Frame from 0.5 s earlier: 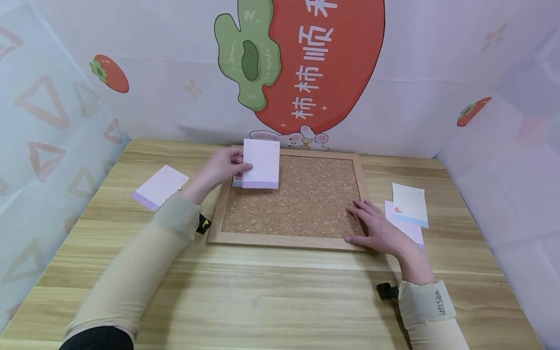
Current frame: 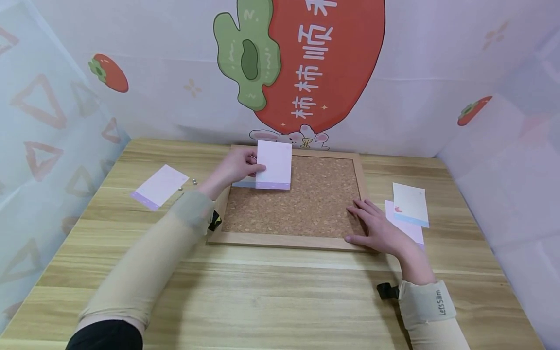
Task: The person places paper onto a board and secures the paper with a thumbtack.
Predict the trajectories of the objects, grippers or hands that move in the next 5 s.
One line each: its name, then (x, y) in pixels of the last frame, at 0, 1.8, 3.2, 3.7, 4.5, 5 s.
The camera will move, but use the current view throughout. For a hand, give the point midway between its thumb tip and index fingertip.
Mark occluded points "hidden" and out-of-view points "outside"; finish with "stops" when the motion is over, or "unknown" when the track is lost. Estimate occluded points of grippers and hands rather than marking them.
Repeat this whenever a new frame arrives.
pink note paper with purple strip: (274, 165) (285, 170) stops
left hand: (259, 167) (270, 172) (272, 168) (273, 175) (273, 175) unknown

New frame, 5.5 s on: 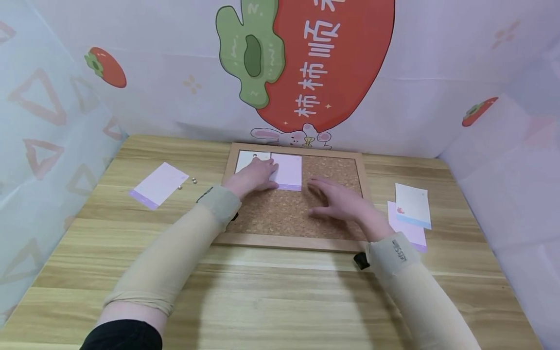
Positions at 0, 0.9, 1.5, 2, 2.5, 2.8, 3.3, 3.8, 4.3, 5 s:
small metal thumbtack: (179, 187) (179, 187) (179, 187) (180, 186) (180, 186) (180, 186) (180, 186) (181, 186) (183, 185) (190, 178)
right hand: (304, 197) (289, 196) unknown

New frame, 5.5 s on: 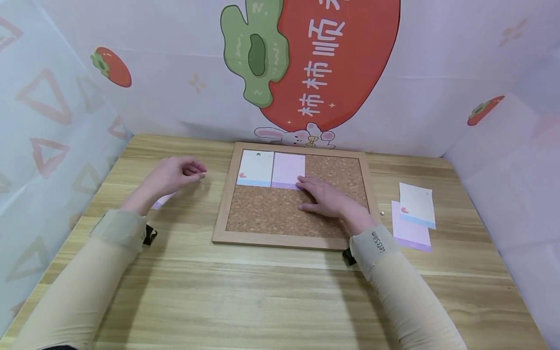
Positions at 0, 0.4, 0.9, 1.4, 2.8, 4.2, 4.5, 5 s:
small metal thumbtack: (203, 175) (206, 177) (215, 178) (232, 178) (265, 168) (286, 160) stops
left hand: (199, 174) (203, 177) (212, 177) (227, 176) (260, 169) (283, 157) stops

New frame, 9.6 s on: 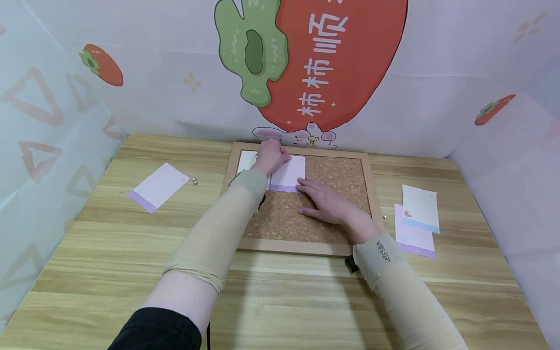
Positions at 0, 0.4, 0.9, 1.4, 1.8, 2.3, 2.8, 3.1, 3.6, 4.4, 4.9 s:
left hand: (284, 157) (284, 157) (283, 158) (278, 158) (280, 157) (270, 151) (250, 173) (241, 184) (228, 186) (206, 180) (171, 175)

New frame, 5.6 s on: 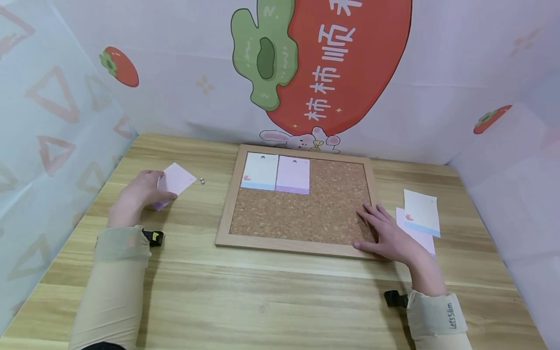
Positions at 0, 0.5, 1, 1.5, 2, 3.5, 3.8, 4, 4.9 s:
pink note paper with purple strip: (172, 185) (170, 186) (172, 191) (178, 177) (205, 171) (292, 179) (307, 176) (311, 176) (325, 177)
left hand: (162, 186) (160, 187) (154, 184) (160, 173) (188, 167) (276, 175) (289, 174) (294, 173) (308, 177)

